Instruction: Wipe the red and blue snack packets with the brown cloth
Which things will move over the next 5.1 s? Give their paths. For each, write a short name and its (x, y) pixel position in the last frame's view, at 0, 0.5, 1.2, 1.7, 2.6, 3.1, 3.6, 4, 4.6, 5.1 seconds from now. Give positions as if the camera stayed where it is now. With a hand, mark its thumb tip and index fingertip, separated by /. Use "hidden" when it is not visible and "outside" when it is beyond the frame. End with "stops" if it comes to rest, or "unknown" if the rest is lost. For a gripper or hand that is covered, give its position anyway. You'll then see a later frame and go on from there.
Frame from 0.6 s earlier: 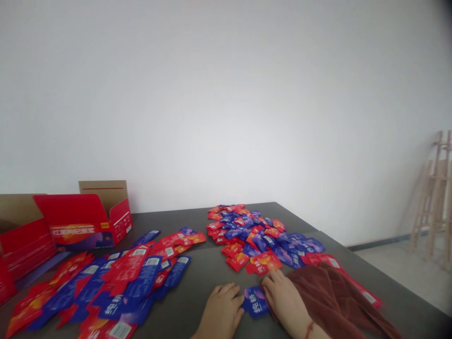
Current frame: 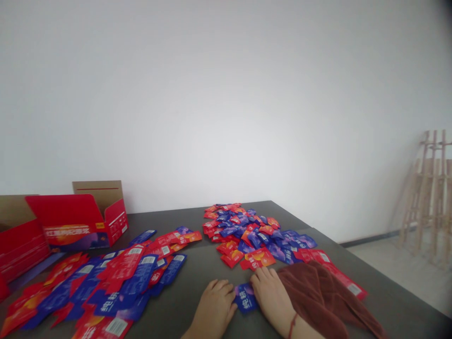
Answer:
brown cloth: (321, 297) (311, 296) (310, 297) (308, 299) (313, 294) (309, 297) (309, 297) (331, 300) (328, 298) (321, 297)
blue snack packet: (246, 297) (240, 302) (240, 306) (241, 302) (244, 296) (237, 299) (240, 293) (248, 293) (245, 292) (245, 291)
left hand: (236, 306)/(240, 296) (237, 310)/(241, 295) (236, 308)/(240, 296) (235, 303)/(240, 298) (229, 312)/(239, 293) (226, 307)/(239, 284) stops
right hand: (256, 283)/(253, 288) (247, 301)/(241, 296) (245, 293)/(240, 294) (241, 297)/(236, 296) (252, 308)/(245, 304) (240, 292)/(240, 296) (238, 293)/(237, 298) (263, 287)/(261, 293) (261, 286)/(256, 287) (257, 273)/(253, 274)

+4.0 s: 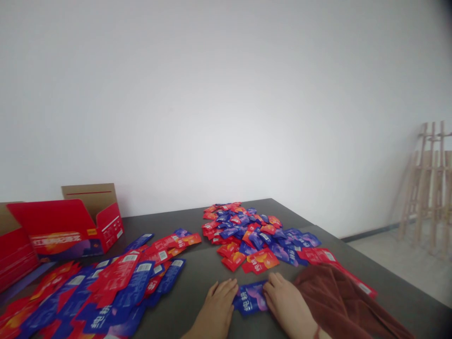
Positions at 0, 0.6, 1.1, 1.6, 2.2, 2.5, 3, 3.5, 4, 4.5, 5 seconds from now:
brown cloth: (339, 301) (336, 300) (328, 298) (318, 298) (312, 294) (330, 298) (342, 300) (324, 304) (315, 297) (331, 303) (314, 297)
blue snack packet: (251, 298) (248, 296) (247, 296) (239, 301) (238, 301) (248, 297) (251, 298) (244, 300) (241, 298) (244, 287) (241, 289)
left hand: (227, 309)/(241, 290) (226, 309)/(241, 290) (227, 310)/(241, 289) (226, 311)/(241, 289) (225, 311)/(240, 287) (227, 310)/(241, 289) (237, 320)/(243, 291) (239, 322)/(245, 292) (236, 300)/(243, 306) (225, 295)/(230, 274) (226, 296)/(234, 280)
right hand: (267, 290)/(264, 297) (264, 289)/(259, 291) (260, 275)/(255, 276) (246, 287)/(242, 289) (243, 291)/(238, 292) (260, 283)/(258, 284) (278, 282)/(272, 276) (250, 309)/(243, 300) (279, 310)/(264, 280) (279, 279)/(263, 259) (258, 284)/(252, 282)

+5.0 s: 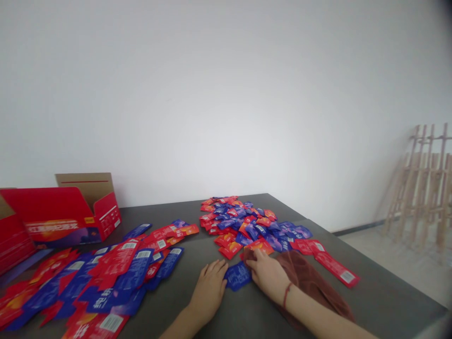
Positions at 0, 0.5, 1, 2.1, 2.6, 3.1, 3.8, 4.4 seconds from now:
brown cloth: (304, 282) (290, 285) (296, 287) (289, 285) (321, 292) (326, 293) (307, 272) (306, 264)
blue snack packet: (237, 276) (228, 280) (230, 282) (225, 282) (241, 278) (256, 274) (165, 260) (169, 260)
left hand: (222, 282)/(230, 267) (221, 282)/(231, 267) (221, 283)/(230, 267) (219, 287)/(228, 268) (218, 287)/(227, 270) (251, 286)/(257, 265) (163, 257)/(166, 244) (242, 261)/(246, 247)
right hand: (253, 271)/(247, 270) (231, 281)/(230, 279) (238, 282)/(236, 281) (237, 281)/(234, 281) (264, 269)/(258, 268) (268, 268)/(259, 264) (254, 256)/(246, 255) (271, 234)/(263, 231)

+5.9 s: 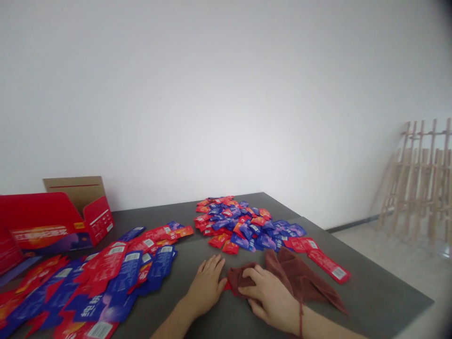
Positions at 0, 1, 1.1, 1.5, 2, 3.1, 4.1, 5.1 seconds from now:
brown cloth: (293, 278) (285, 285) (291, 285) (292, 284) (315, 287) (305, 282) stops
red snack packet: (229, 284) (227, 281) (227, 281) (230, 280) (242, 275) (238, 284) stops
left hand: (223, 280)/(226, 262) (220, 278)/(226, 262) (221, 279)/(226, 262) (220, 278)/(226, 262) (220, 277)/(226, 262) (231, 282)/(236, 267) (232, 281)/(241, 282) (233, 281)/(242, 281)
right hand: (251, 298)/(240, 292) (231, 286)/(228, 286) (238, 289)/(233, 288) (239, 276)/(235, 277) (261, 271)/(252, 264) (255, 290)/(243, 287) (251, 275)/(243, 275) (252, 275)/(242, 274)

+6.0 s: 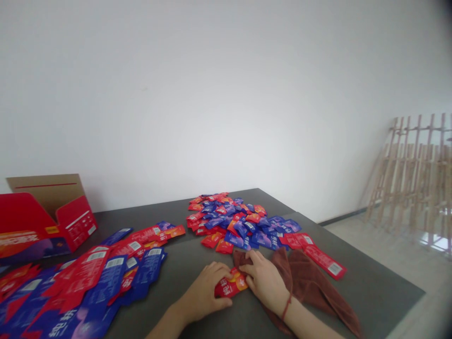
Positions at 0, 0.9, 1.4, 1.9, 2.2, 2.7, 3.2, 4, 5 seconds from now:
brown cloth: (305, 282) (296, 281) (290, 279) (294, 277) (298, 276) (311, 282) (302, 283) (291, 283) (285, 277)
red snack packet: (232, 283) (222, 294) (219, 295) (222, 291) (226, 288) (225, 274) (221, 287) (217, 289) (219, 285)
left hand: (233, 307)/(235, 282) (231, 307)/(229, 287) (232, 310)/(229, 286) (234, 311)/(233, 284) (234, 309)/(236, 282) (225, 279)/(232, 273) (218, 281)/(222, 261) (209, 278)/(221, 262) (205, 278)/(217, 257)
right hand: (248, 276)/(238, 272) (240, 285)/(236, 287) (237, 284)/(237, 288) (239, 279)/(234, 282) (244, 284)/(237, 285) (261, 259)/(249, 255) (248, 267)/(241, 268) (234, 289)/(228, 286) (238, 298)/(229, 298)

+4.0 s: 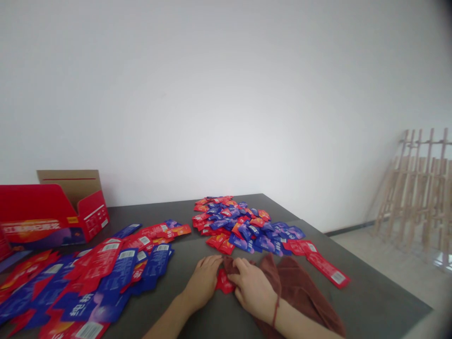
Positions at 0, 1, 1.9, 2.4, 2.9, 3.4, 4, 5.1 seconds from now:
brown cloth: (293, 287) (287, 280) (302, 274) (304, 280) (304, 278) (308, 286) (310, 289) (300, 280)
red snack packet: (225, 281) (227, 277) (218, 280) (121, 262) stops
red snack packet: (218, 240) (218, 240) (218, 240) (218, 240) (222, 244) (237, 281) (242, 273) (234, 276)
left hand: (212, 276)/(225, 262) (209, 276)/(221, 257) (220, 279)/(225, 264) (184, 245)/(186, 239) (228, 255)/(224, 244) (230, 302)/(239, 270) (221, 296)/(232, 280) (227, 295)/(239, 280)
right hand: (237, 289)/(231, 286) (240, 297)/(232, 297) (255, 269)/(244, 269) (254, 269)/(244, 268) (255, 268)/(244, 267) (256, 264)/(246, 261) (255, 275)/(245, 272) (246, 287)/(236, 275)

